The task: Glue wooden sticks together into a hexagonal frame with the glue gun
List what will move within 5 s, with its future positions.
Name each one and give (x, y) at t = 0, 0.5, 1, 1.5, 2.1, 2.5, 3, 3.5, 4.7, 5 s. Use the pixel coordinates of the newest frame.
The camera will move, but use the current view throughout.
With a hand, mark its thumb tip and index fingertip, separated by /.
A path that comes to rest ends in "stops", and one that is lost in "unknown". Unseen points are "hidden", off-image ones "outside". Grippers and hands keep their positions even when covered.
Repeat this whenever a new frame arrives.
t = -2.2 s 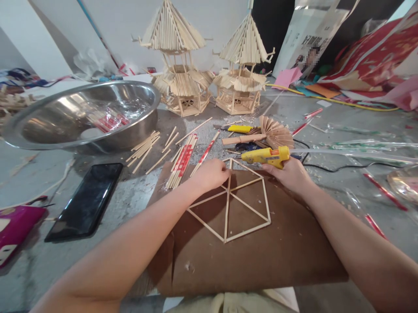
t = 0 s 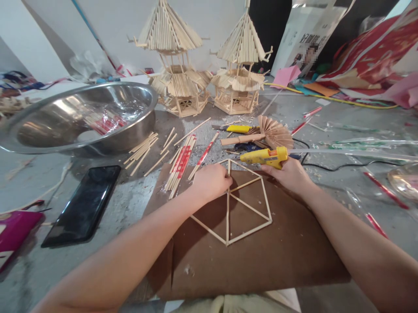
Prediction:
yellow hot glue gun: (270, 156) (269, 156) (292, 142) (293, 144) (295, 150) stops
left hand: (227, 179)/(223, 184) (226, 178)/(222, 182) (229, 177)/(222, 186) (224, 187)/(225, 187) (224, 186)/(224, 186) (223, 187)/(225, 188) (223, 188)/(226, 189) (222, 188)/(225, 189) (219, 186)/(231, 190) (218, 187)/(229, 192)
right hand: (261, 166)/(264, 165) (261, 167)/(265, 165) (288, 142)/(285, 155) (290, 137)/(300, 150) (240, 179)/(226, 181) (236, 180)/(226, 183) (236, 180)/(226, 182) (239, 179)/(228, 177) (239, 173)/(231, 170) (239, 174)/(230, 172)

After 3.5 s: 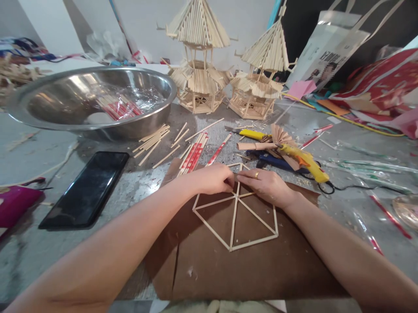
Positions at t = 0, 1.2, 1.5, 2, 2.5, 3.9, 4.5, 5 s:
hexagonal wooden stick frame: (236, 197) (237, 197) (236, 197) (237, 198) (236, 197) (240, 213) (237, 203) (236, 202)
left hand: (231, 190)/(233, 192) (227, 188)/(239, 194) (226, 189)/(237, 196) (230, 170)/(221, 175) (209, 168)/(205, 171) (229, 174)/(227, 171) (217, 173)/(213, 178) (216, 174)/(213, 177)
right hand: (248, 183)/(237, 180) (249, 178)/(240, 174) (249, 178)/(239, 175) (263, 165)/(254, 163) (261, 178)/(258, 177) (273, 181)/(268, 179) (263, 176)/(260, 176) (260, 178)/(257, 177)

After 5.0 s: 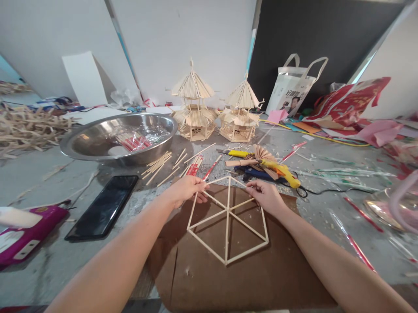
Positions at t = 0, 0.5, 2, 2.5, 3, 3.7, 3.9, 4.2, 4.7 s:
yellow hot glue gun: (285, 173) (285, 173) (285, 173) (285, 173) (281, 164) (273, 168) (278, 166) (285, 163) (269, 173)
hexagonal wooden stick frame: (228, 210) (230, 209) (232, 211) (230, 210) (233, 209) (235, 210) (236, 210) (236, 210) (239, 212)
brown pleated paper fan with handle: (257, 159) (257, 159) (257, 159) (257, 159) (257, 159) (255, 156) (260, 151) (264, 146) (252, 160)
left hand: (210, 187)/(208, 190) (209, 182)/(209, 188) (206, 193)/(204, 192) (206, 192)/(205, 188) (209, 189)/(208, 186) (209, 189)/(210, 185) (210, 189)/(210, 185) (211, 191)/(211, 185) (215, 192)/(215, 184)
right hand: (247, 189)/(246, 189) (248, 187)/(247, 187) (250, 188)/(249, 189) (272, 174)/(273, 172) (288, 169)/(287, 171) (274, 179)/(281, 172) (274, 177)/(276, 174) (277, 173)/(280, 171) (262, 186)/(260, 181)

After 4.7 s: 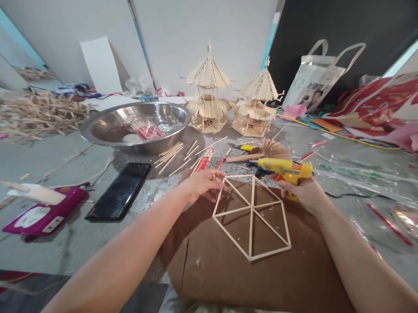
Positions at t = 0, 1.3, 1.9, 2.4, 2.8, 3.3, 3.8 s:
yellow hot glue gun: (289, 170) (268, 181) (265, 182) (258, 186) stops
hexagonal wooden stick frame: (252, 208) (254, 214) stops
left hand: (228, 186)/(226, 177) (227, 192)/(226, 184) (224, 204)/(227, 200) (241, 214)/(235, 194) stops
right hand: (278, 183)/(275, 178) (262, 191)/(259, 188) (261, 192)/(260, 193) (255, 195)/(252, 192) stops

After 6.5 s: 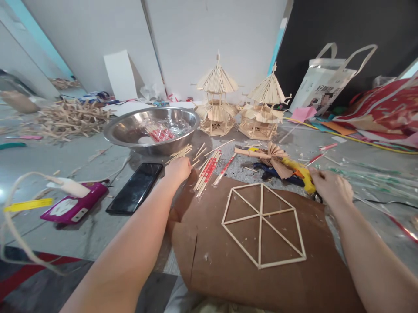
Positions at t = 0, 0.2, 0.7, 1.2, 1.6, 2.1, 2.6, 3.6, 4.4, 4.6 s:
short wooden stick: hidden hidden hidden (248, 210) (251, 212) (253, 213) (254, 214) (261, 242) stops
left hand: (192, 167)/(190, 168) (190, 167)/(188, 169) (220, 175)/(217, 179) (242, 209)/(240, 213) (248, 215)/(247, 217) (247, 215)/(250, 219) (249, 217)/(256, 221) (266, 241)/(271, 241) stops
right hand: (309, 171)/(313, 179) (312, 169)/(314, 176) (291, 176)/(286, 173) (270, 194)/(264, 193) (272, 191)/(267, 190) (273, 191)/(268, 189) stops

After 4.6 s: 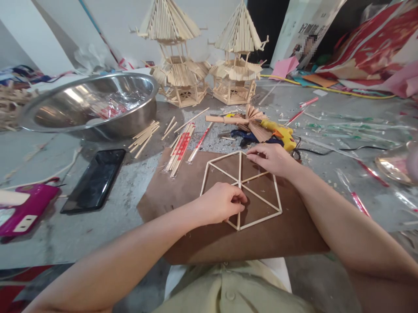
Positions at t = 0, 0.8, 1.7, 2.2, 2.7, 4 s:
yellow hot glue gun: (281, 133) (281, 133) (281, 132) (292, 120) (295, 116) (279, 211)
short wooden stick: (239, 207) (239, 206) (229, 206) (224, 207) (217, 193) (207, 190)
left hand: (243, 208)/(247, 207) (244, 208)/(247, 207) (227, 206)/(239, 209) (217, 218)/(234, 220) (212, 206)/(216, 210) (211, 194)/(211, 188)
right hand: (250, 156)/(246, 157) (256, 151)/(252, 151) (279, 138)/(287, 131) (285, 130)/(291, 129) (287, 123)/(286, 125) (283, 222)/(280, 224)

